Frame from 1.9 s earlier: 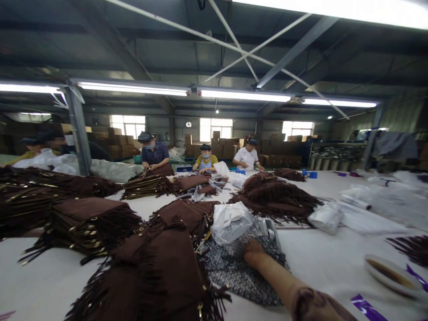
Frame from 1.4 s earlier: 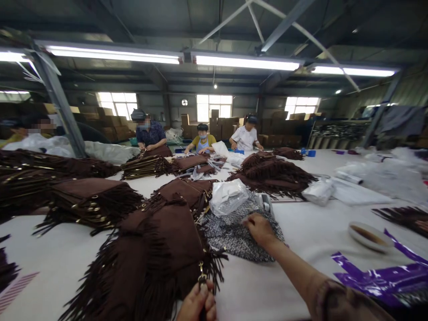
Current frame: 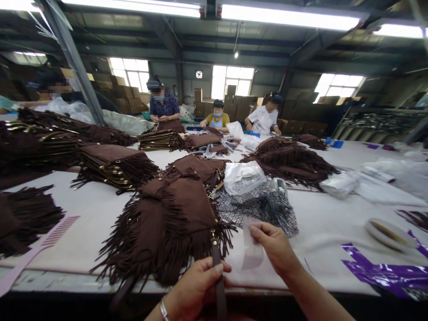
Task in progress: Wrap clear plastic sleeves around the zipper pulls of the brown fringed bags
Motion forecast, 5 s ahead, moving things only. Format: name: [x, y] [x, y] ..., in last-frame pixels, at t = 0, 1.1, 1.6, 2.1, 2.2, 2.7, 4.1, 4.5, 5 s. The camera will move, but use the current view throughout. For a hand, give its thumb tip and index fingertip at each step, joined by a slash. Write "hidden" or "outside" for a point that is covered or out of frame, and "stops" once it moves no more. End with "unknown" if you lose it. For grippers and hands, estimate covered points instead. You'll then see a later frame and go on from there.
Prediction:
long clear plastic sleeve: [252, 243] [260, 295] [264, 297] [268, 304] [266, 304] [262, 292] [266, 318] [246, 293] [243, 300]
left hand: [225, 264]/[228, 267] [227, 239]/[227, 242] [228, 245]/[228, 249] [237, 249]/[235, 243] [238, 251]/[237, 245] [235, 253]/[234, 251] [219, 233]/[222, 236] [225, 236]/[226, 236] [213, 227]/[216, 230]
right hand: [249, 227]/[250, 235] [243, 262]/[246, 273] [246, 264]/[245, 254] [248, 266]/[247, 252] [248, 263]/[247, 249] [250, 269]/[249, 254] [246, 275]/[253, 297] [226, 240]/[226, 254] [224, 241]/[223, 255]

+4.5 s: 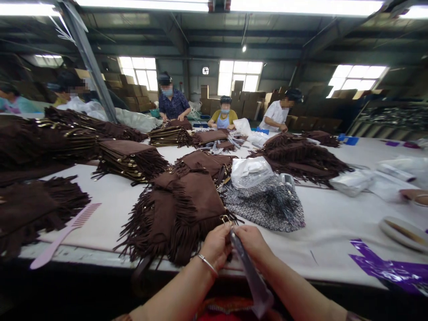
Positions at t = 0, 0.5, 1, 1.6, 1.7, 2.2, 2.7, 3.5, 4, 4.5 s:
long clear plastic sleeve: [251, 275] [249, 281] [238, 265] [236, 266] [237, 270] [223, 268] [217, 247] [205, 274] stops
left hand: [232, 225]/[233, 225] [221, 217]/[223, 220] [222, 221]/[225, 226] [223, 220]/[224, 227] [223, 220]/[223, 226] [230, 231]/[231, 238] [228, 244]/[222, 250] [223, 243]/[222, 258] [223, 250]/[218, 260] [222, 249]/[222, 266]
right hand: [233, 228]/[233, 241] [231, 230]/[231, 242] [224, 222]/[224, 229] [227, 217]/[224, 228] [223, 220]/[223, 229] [223, 216]/[225, 223] [226, 216]/[230, 224] [224, 244]/[217, 243] [220, 246]/[218, 245] [220, 243]/[215, 243]

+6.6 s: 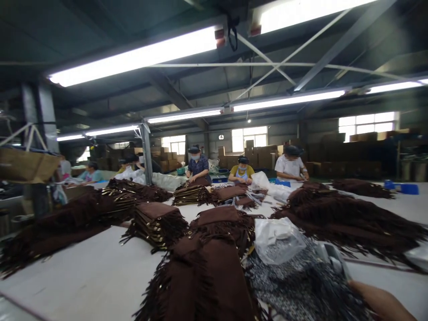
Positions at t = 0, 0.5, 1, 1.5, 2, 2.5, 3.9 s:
right hand: [349, 278]/[351, 289] [363, 299]/[358, 308] outside outside outside outside outside

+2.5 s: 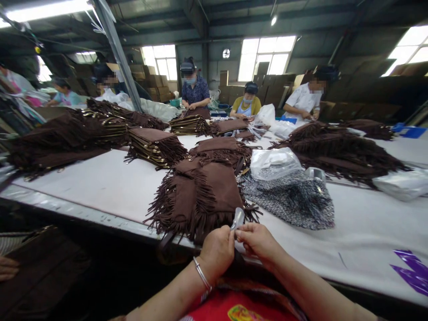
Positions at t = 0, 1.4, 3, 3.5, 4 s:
brown fringed bag with wrist strap: [218, 191] [216, 193] [220, 192] [218, 167] [220, 181]
long clear plastic sleeve: [236, 226] [238, 216] [218, 237] [218, 237] [209, 215]
left hand: [232, 232]/[232, 242] [238, 218]/[241, 232] [212, 200]/[218, 201] [216, 169]/[216, 170] [211, 217]/[211, 213]
right hand: [235, 234]/[241, 238] [239, 218]/[231, 219] [234, 221]/[227, 220] unknown

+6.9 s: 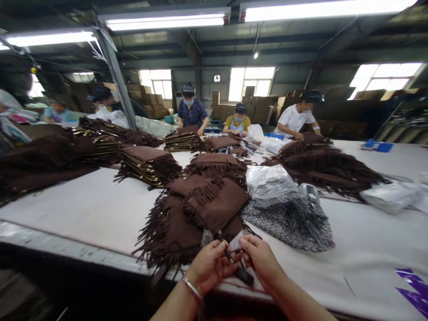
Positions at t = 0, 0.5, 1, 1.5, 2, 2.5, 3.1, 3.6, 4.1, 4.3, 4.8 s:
small clear plastic sleeve: [237, 242] [237, 254] [239, 257] [245, 269] [241, 266] [239, 267] [231, 257] [227, 262] [224, 257] [225, 255] [226, 253]
left hand: [227, 244]/[226, 245] [229, 247]/[230, 249] [229, 248]/[229, 249] [223, 236]/[225, 237] [225, 241]/[226, 243] [223, 243]/[225, 243] [219, 247]/[221, 247] [219, 251]/[219, 255] [216, 247]/[218, 249] [217, 245]/[222, 247] [218, 236]/[223, 239]
right hand: [240, 238]/[241, 247] [245, 262]/[238, 254] [235, 244]/[236, 252] [244, 263]/[249, 272] [234, 255]/[237, 262] [235, 257]/[238, 263] [225, 244]/[225, 250] [224, 247]/[227, 258] [225, 243]/[232, 255] [225, 240]/[232, 251] [231, 239]/[230, 247]

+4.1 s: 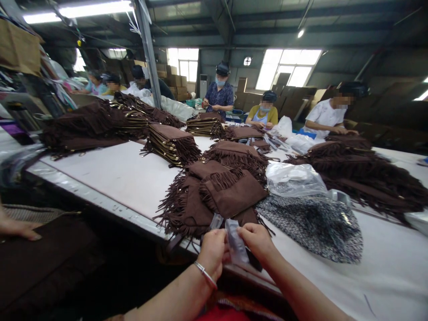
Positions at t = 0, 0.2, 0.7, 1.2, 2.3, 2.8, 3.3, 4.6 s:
small clear plastic sleeve: [236, 241] [237, 239] [238, 238] [229, 232] [227, 235] [229, 234] [236, 245] hidden
left hand: [230, 230]/[232, 232] [230, 228]/[235, 232] [232, 221]/[236, 225] [230, 229]/[233, 237] [230, 233]/[235, 245] [233, 239]/[238, 245] unknown
right hand: [238, 229]/[245, 241] [239, 226]/[245, 237] [245, 226]/[243, 233] [236, 231]/[231, 235] [231, 236]/[228, 236] [233, 241]/[235, 240] [238, 241]/[241, 243] [354, 214]/[351, 217]

